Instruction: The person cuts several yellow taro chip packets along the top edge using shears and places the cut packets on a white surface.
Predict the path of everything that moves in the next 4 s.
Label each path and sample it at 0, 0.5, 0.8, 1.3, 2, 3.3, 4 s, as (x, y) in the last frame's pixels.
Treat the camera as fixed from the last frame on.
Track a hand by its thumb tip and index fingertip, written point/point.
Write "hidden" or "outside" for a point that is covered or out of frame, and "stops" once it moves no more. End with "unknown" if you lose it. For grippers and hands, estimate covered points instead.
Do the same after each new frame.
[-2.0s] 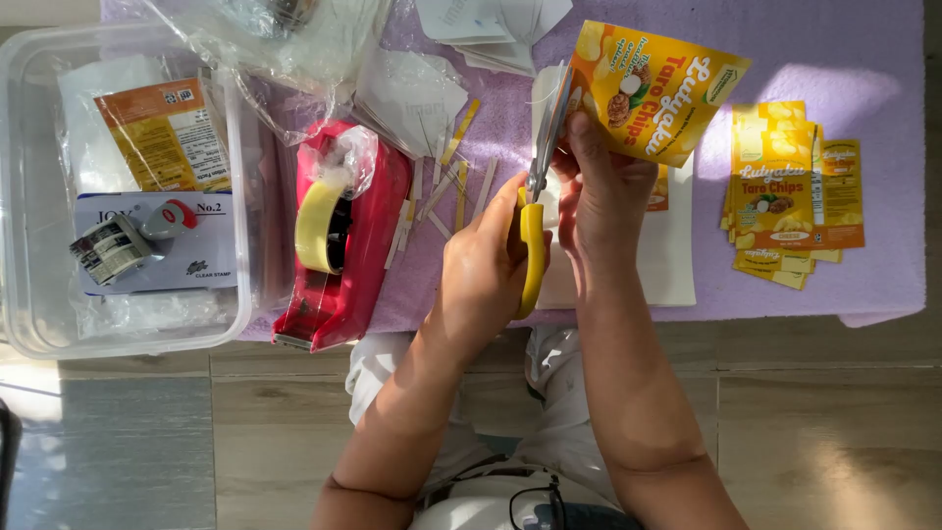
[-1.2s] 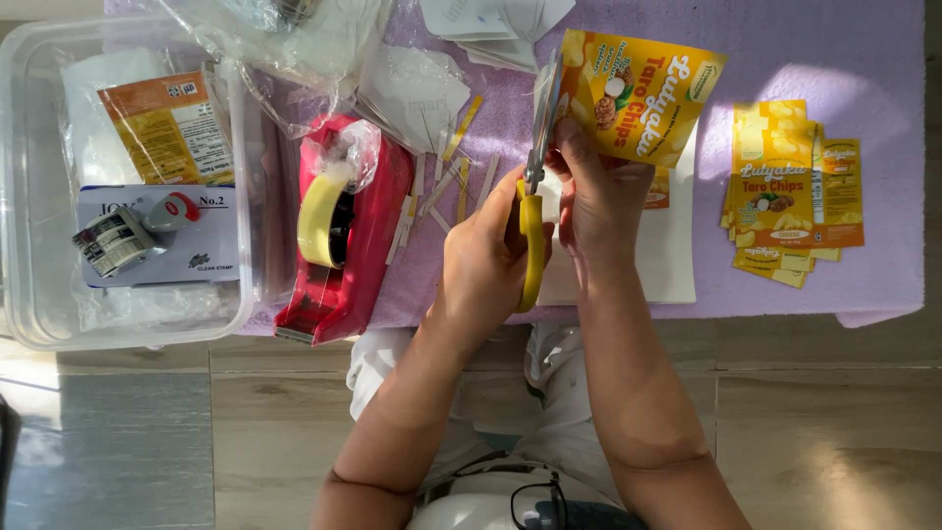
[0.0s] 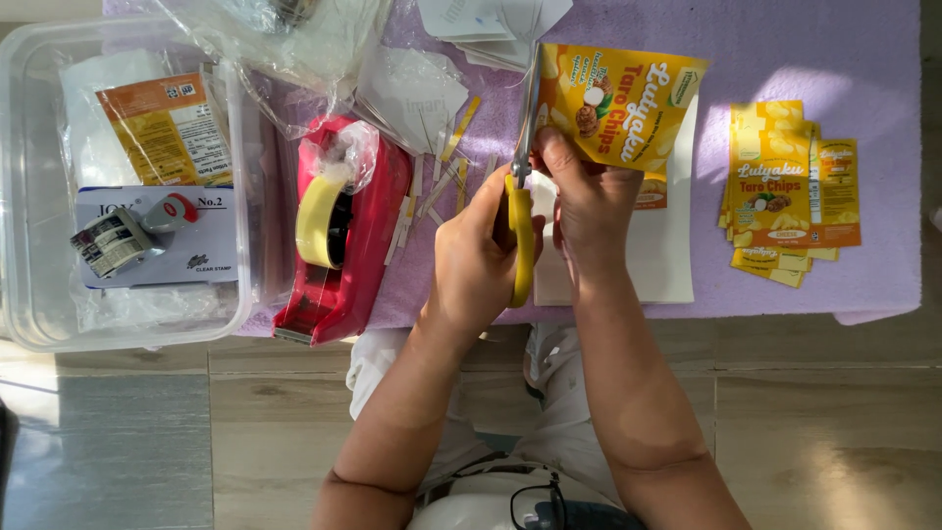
yellow-handled scissors: (521, 177) (522, 176) (519, 175) (501, 166) (518, 174) (485, 169) (489, 170)
yellow taro chips packet: (618, 106) (619, 106) (614, 109) (608, 108) (610, 108) (700, 91) (780, 179)
left hand: (539, 217)/(515, 163) (542, 221)/(516, 167) (538, 219)/(513, 167) (530, 209)/(495, 164) (537, 218)/(510, 168) (487, 205)/(460, 171) (473, 211)/(459, 167)
right hand: (543, 131)/(568, 113) (547, 137)/(575, 115) (536, 137)/(565, 113) (536, 138)/(570, 115) (538, 137)/(571, 115) (670, 143)/(673, 134) (681, 171)/(732, 123)

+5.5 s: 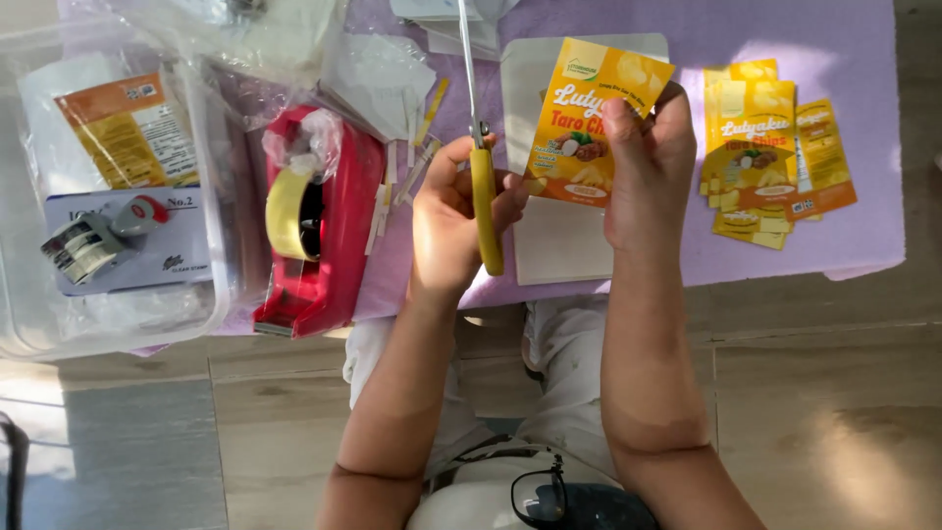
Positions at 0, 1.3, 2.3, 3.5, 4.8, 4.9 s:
yellow-handled scissors: (480, 144) (475, 196) (477, 196) (477, 189) stops
yellow taro chips packet: (596, 124) (577, 61) (576, 63) (570, 69) stops
left hand: (523, 189)/(493, 147) (473, 246)/(465, 171) (471, 247)/(467, 173) stops
right hand: (615, 103)/(624, 85) (516, 99)/(565, 60) (520, 104)/(566, 60) (516, 110)/(565, 66) (519, 120)/(562, 76) (521, 122)/(559, 73)

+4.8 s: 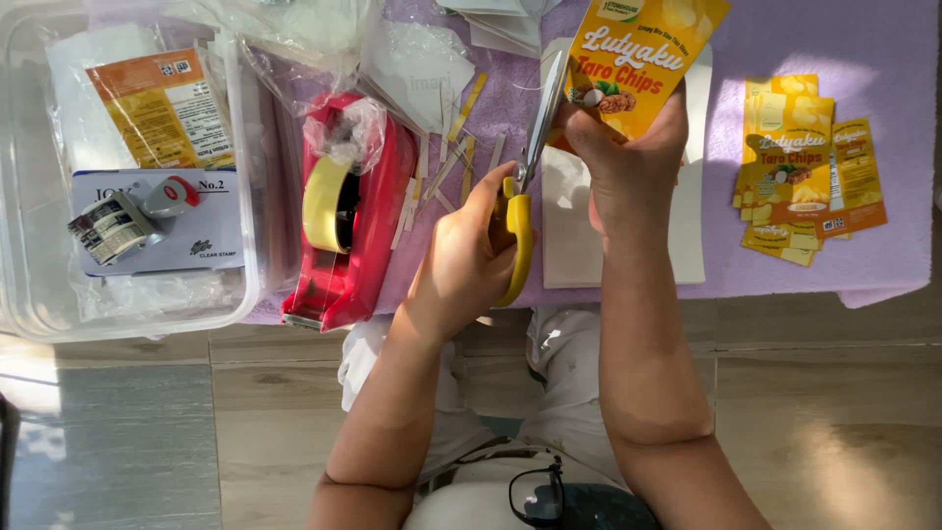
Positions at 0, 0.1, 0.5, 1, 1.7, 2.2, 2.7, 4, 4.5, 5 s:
yellow-handled scissors: (520, 185) (519, 186) (510, 177) (508, 177) (502, 169) (501, 167) (487, 162) (522, 174) (526, 188) (524, 186)
yellow taro chips packet: (633, 74) (627, 78) (594, 85) (589, 87) (571, 99) (568, 102) (564, 109) (647, 66) stops
left hand: (507, 244)/(514, 170) (507, 242)/(514, 170) (527, 227)/(504, 162) (526, 229)/(502, 163) (521, 222)/(503, 157) (523, 221)/(503, 156) (514, 211)/(495, 146) (540, 231)/(523, 152) (529, 235)/(517, 160) (522, 234)/(516, 159)
right hand: (569, 119)/(617, 77) (570, 122)/(614, 74) (543, 144)/(573, 93) (541, 144)/(568, 89) (517, 151)/(537, 120) (513, 151)/(527, 116) (540, 154)/(561, 102) (590, 113)/(609, 107) (588, 99)/(593, 87) (583, 99)/(593, 85)

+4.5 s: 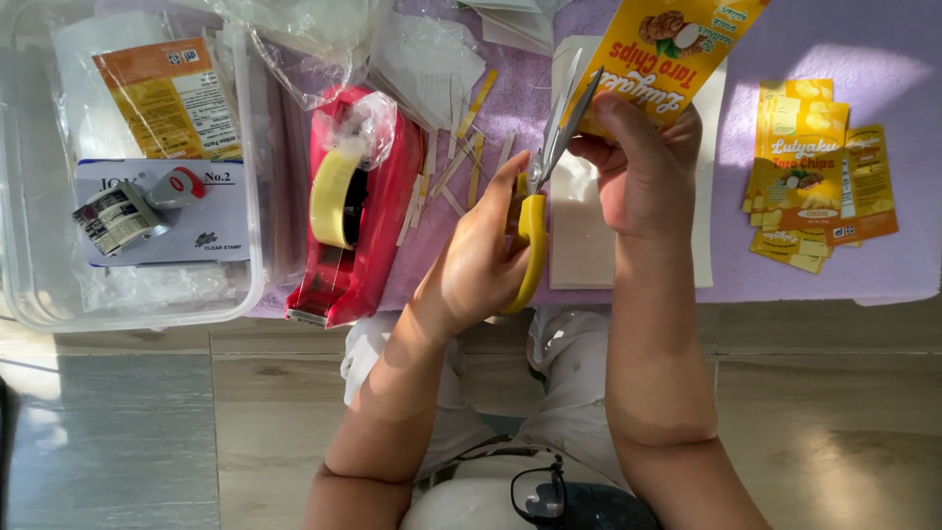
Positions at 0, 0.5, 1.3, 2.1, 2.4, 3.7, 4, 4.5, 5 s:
yellow-handled scissors: (534, 187) (533, 185) (533, 185) (534, 185) (533, 185) (523, 175) (522, 174) (519, 173) (513, 169)
yellow taro chips packet: (665, 59) (662, 60) (660, 58) (660, 55) (656, 59) (611, 80) (610, 80) (602, 84) (586, 92)
left hand: (537, 235)/(526, 158) (529, 234)/(525, 157) (529, 236)/(528, 160) (546, 237)/(533, 171) (544, 238)/(531, 168) (543, 231)/(519, 160) (542, 230)/(519, 160) (548, 227)/(515, 158) (539, 225)/(508, 153)
right hand: (601, 98)/(607, 86) (596, 97)/(606, 84) (597, 102)/(603, 93) (598, 97)/(605, 82) (621, 74)/(612, 66) (569, 112)/(563, 104) (568, 110)/(562, 95) (548, 107)/(549, 114) (538, 115)/(542, 122)

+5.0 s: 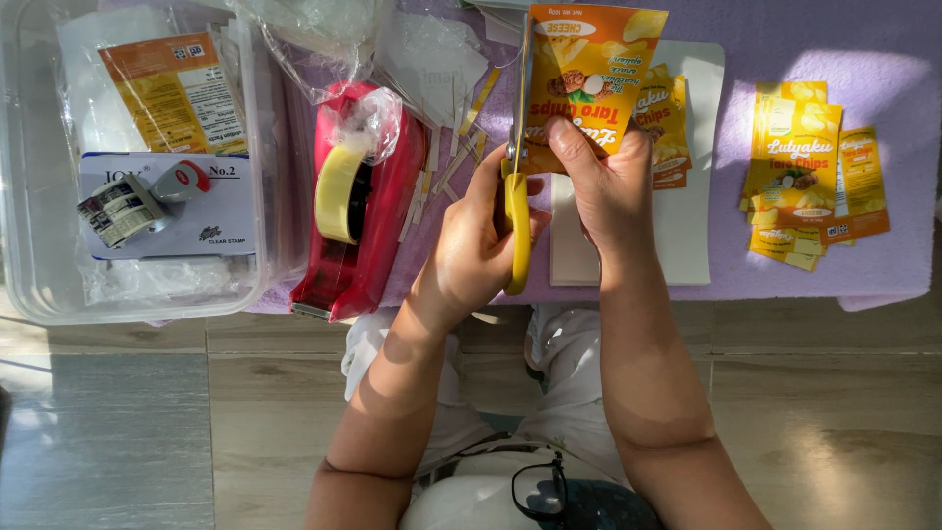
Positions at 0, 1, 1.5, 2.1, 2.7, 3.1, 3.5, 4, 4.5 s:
yellow-handled scissors: (517, 165) (495, 154) (468, 129) (547, 169) (549, 179) stops
yellow taro chips packet: (590, 88) (584, 103) (586, 127) (682, 59) (680, 63) (675, 67) stops
left hand: (542, 220)/(511, 149) (537, 196)/(505, 128) (518, 161)/(483, 124) (568, 226)/(554, 140) (566, 230)/(542, 141) (562, 227)/(538, 142) (562, 226)/(539, 144) (566, 224)/(545, 149) (566, 227)/(547, 152)
right hand: (543, 110)/(547, 118) (549, 134)/(558, 110) (653, 125)/(690, 55) (615, 89)/(609, 89) (607, 99)/(590, 101) (599, 103)/(585, 96) (598, 104)/(588, 95) (596, 92)/(584, 88) (588, 90)/(587, 78)

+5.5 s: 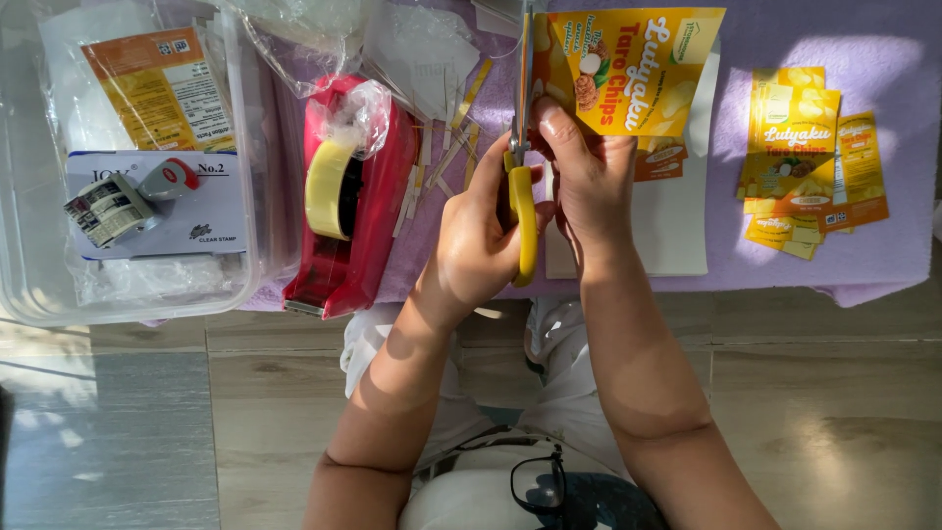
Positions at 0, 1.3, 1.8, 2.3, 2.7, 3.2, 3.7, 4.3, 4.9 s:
yellow-handled scissors: (520, 159) (427, 123) (448, 121) (443, 117) (427, 115) (429, 119) (512, 166) (518, 171) (516, 172)
yellow taro chips packet: (624, 74) (518, 163) (528, 166) (547, 153) (582, 146) (599, 105) (658, 54) (630, 60) (628, 62)
yellow taro chips packet: hidden (651, 112) (681, 108) (672, 115) stops
left hand: (549, 212)/(515, 135) (476, 154)/(444, 102) (492, 155)/(461, 99) (500, 143)/(462, 98) (492, 144)/(448, 90) (499, 149)/(459, 109) (537, 208)/(509, 134) (542, 214)/(514, 136) (545, 213)/(513, 137)
right hand: (543, 105)/(551, 71) (627, 154)/(689, 88) (666, 129)/(714, 82) (603, 164)/(596, 162) (609, 192)/(608, 179) (680, 121)/(653, 77) (597, 90)/(585, 94) (563, 91)/(548, 107) (559, 94)/(557, 90)

